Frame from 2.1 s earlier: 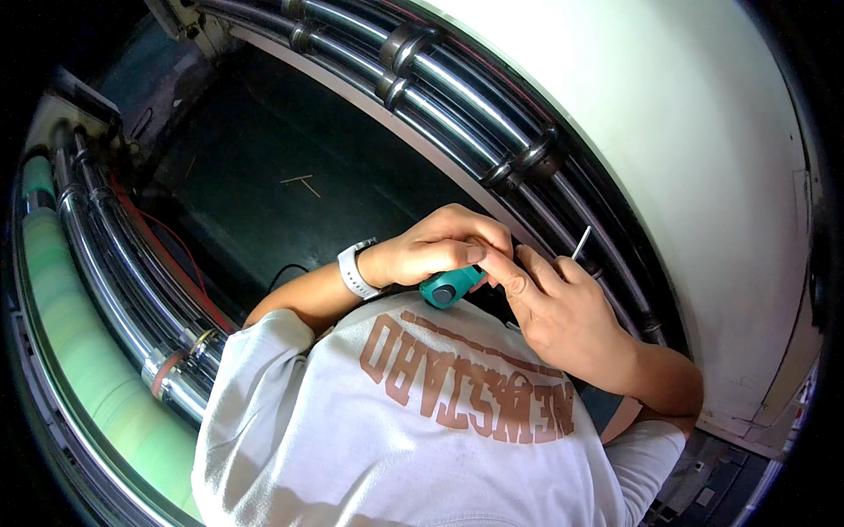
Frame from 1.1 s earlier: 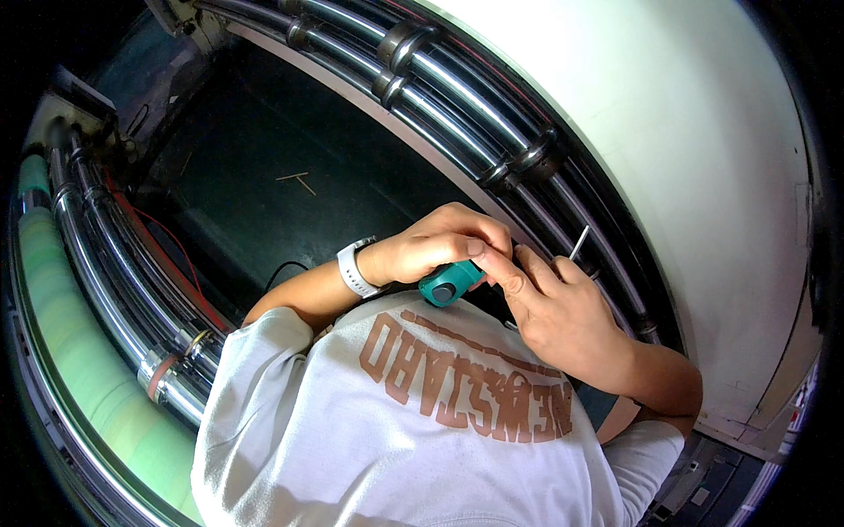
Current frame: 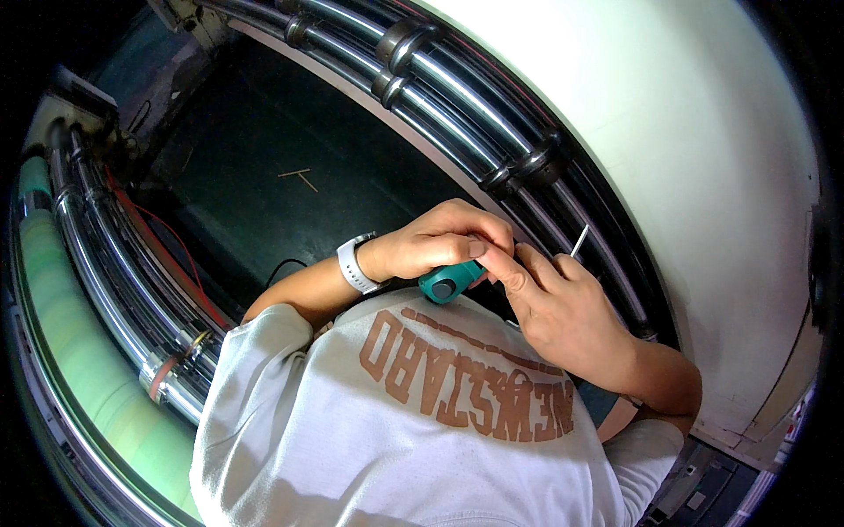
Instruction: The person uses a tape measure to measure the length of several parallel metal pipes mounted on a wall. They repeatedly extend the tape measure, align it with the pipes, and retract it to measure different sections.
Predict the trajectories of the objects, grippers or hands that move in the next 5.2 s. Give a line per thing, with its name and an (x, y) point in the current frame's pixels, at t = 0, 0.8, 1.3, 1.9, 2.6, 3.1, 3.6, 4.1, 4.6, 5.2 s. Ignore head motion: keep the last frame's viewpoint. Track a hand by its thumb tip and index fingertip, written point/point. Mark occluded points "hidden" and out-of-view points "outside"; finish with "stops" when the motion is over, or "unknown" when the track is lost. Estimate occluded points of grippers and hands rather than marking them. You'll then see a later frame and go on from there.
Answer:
green tape measure: (451, 281) (451, 282) (450, 280) (446, 277) (445, 278) (442, 287) (440, 287) (443, 280) (455, 266) (527, 258)
silver hex key: hidden (569, 262) (567, 262) (567, 260) (566, 262) (556, 263) (555, 263) (556, 260) (574, 258) (607, 334)
left hand: (480, 250)/(504, 267) (484, 251)/(504, 269) (477, 249)/(501, 267) (477, 250)/(501, 263) (472, 252)/(497, 267) (480, 260)/(493, 273) (480, 260)/(494, 273) (477, 245)/(495, 267) (500, 228)/(516, 171) (549, 284)/(566, 229)

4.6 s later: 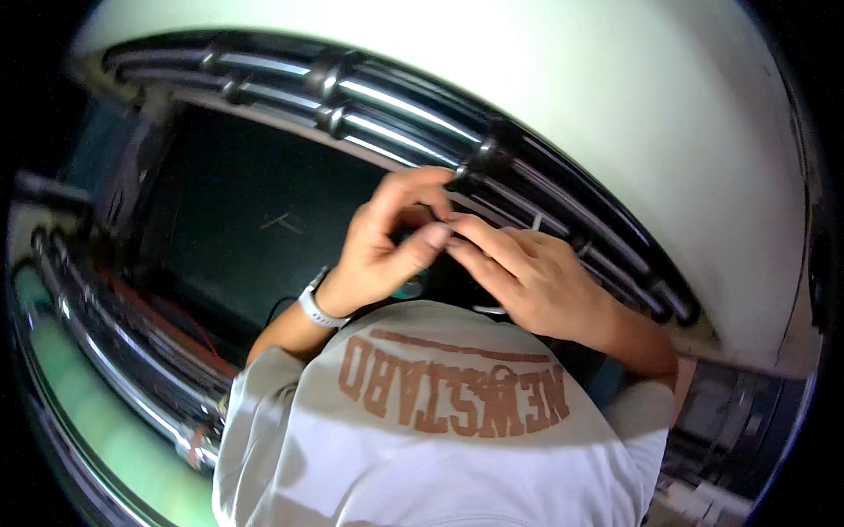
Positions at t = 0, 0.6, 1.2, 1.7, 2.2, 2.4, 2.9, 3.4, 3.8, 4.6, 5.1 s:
green tape measure: (410, 283) (499, 249) (469, 222) (449, 162) (417, 166) (422, 165) (420, 162) (413, 151) (400, 145) (400, 145) (415, 145)
silver hex key: (531, 240) (603, 299) (628, 323) (636, 292) hidden hidden hidden hidden (627, 298) (625, 291) (631, 300)
left hand: (443, 235)/(445, 174) (527, 268)/(531, 209) (472, 220)/(465, 211) (462, 165)/(454, 161) (473, 163)/(468, 157) (478, 170)/(475, 158) (480, 162)/(470, 156) (474, 153)/(471, 142) (435, 141)/(431, 123) (410, 134)/(413, 121) (425, 140)/(426, 126)
right hand: (492, 272)/(469, 239) (489, 273)/(496, 257) (650, 297)/(649, 292) (654, 284)/(657, 282) (654, 301)/(660, 294) (660, 297)/(659, 291) (664, 292)/(664, 289) (648, 301)/(651, 295) (643, 295)/(643, 289) (644, 286)/(648, 285) (655, 300)/(656, 291)

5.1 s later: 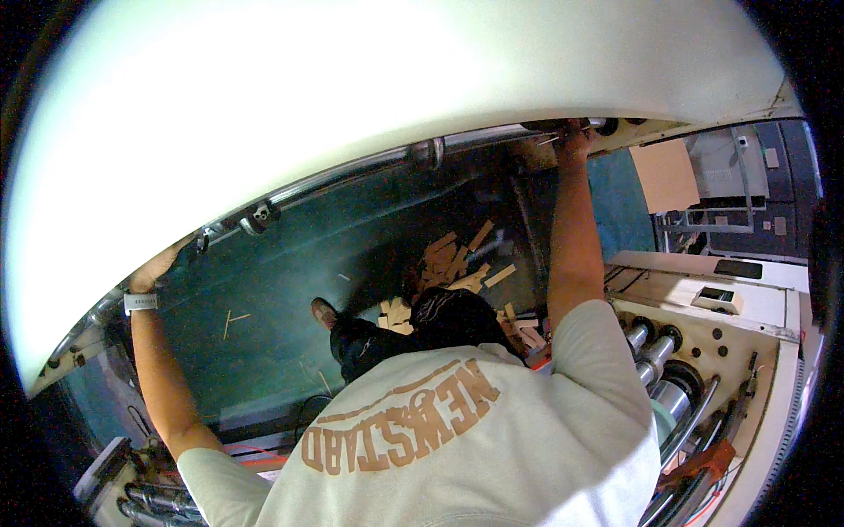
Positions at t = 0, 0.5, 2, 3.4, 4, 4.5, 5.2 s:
green tape measure: (182, 254) (184, 259) (185, 302) (206, 307) (213, 285) (214, 264) (212, 256)
silver hex key: (553, 138) (550, 140) (510, 163) (564, 138) hidden hidden hidden
left hand: (190, 232)/(184, 215) (194, 237)/(185, 217) (186, 278)/(174, 252) (215, 276)/(214, 267) (220, 264)/(220, 255) (216, 254)/(215, 247) (210, 248)/(212, 240)
right hand: (581, 121)/(575, 110) (567, 117)/(563, 115) (540, 124)/(527, 126) (583, 117)/(579, 112) (587, 145)/(571, 136) (578, 138)/(561, 132) (579, 134)/(564, 129)

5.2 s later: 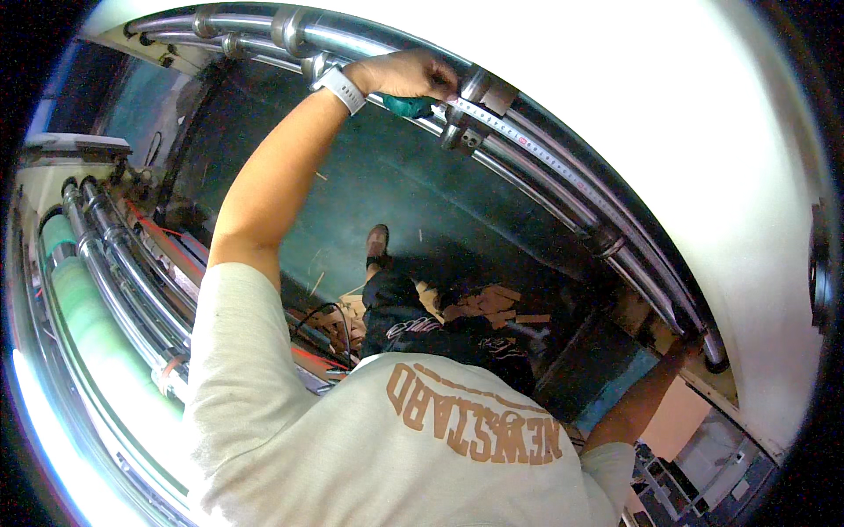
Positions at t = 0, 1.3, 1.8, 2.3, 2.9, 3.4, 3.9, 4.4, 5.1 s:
green tape measure: (410, 104) (406, 95) (408, 93) (413, 89) (401, 86) stops

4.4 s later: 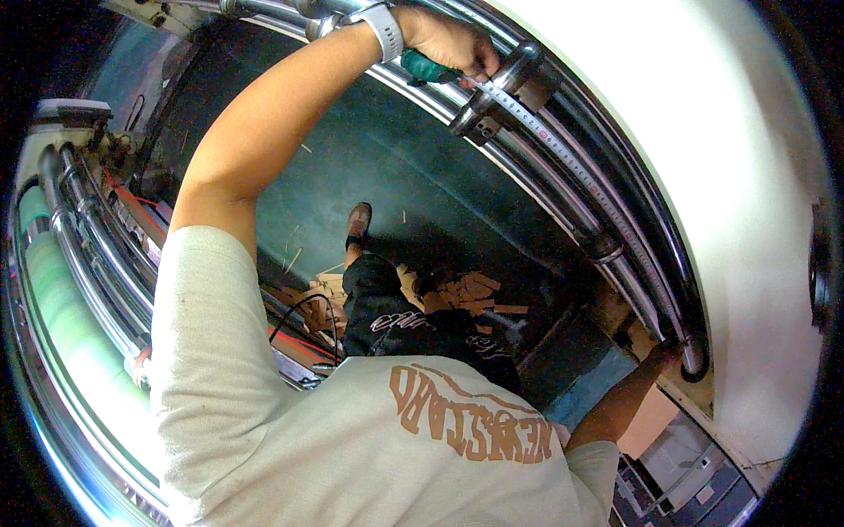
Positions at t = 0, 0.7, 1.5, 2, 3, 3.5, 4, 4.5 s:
left hand: (484, 82)/(482, 82) (489, 82)/(485, 85) (483, 80)/(479, 79) (497, 89)/(490, 85) (497, 85)/(485, 84) (493, 83)/(487, 82) (487, 82)/(480, 78) (470, 72)/(461, 65)

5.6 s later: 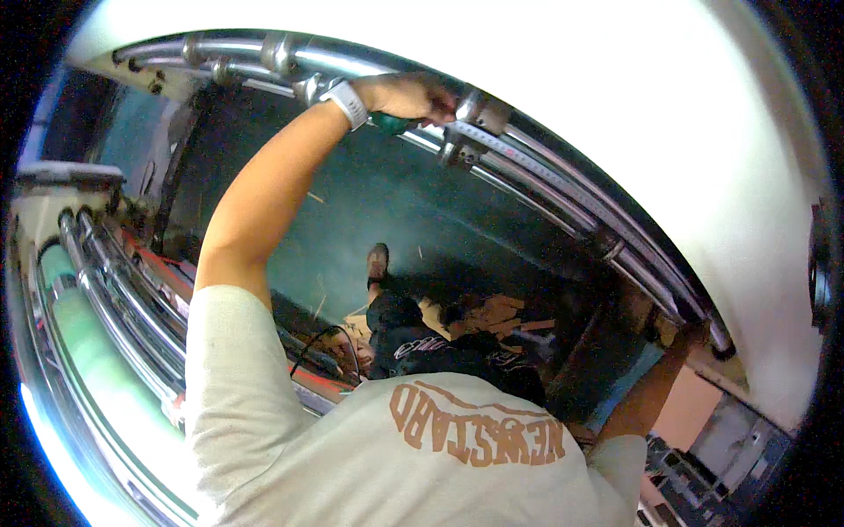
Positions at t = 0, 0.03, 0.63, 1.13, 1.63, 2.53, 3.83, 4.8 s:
green tape measure: (393, 123) (404, 121) (429, 115) (425, 115) (388, 140) (319, 265) (348, 272) (276, 235)
silver hex key: hidden hidden hidden hidden hidden (688, 302) (678, 302) (573, 227)
left hand: (451, 119)/(449, 118) (452, 119)/(451, 118) (460, 120)/(452, 121) (450, 121)/(443, 120) (419, 144)/(417, 131) (345, 266)/(343, 262) (380, 275)/(371, 272) (299, 235)/(298, 235)
right hand: (683, 312)/(682, 299) (684, 314)/(683, 300) (706, 342)/(706, 328) (707, 333)/(704, 323) (704, 330)/(702, 329) (685, 313)/(686, 311) (675, 303)/(663, 296) (566, 237)/(572, 230)

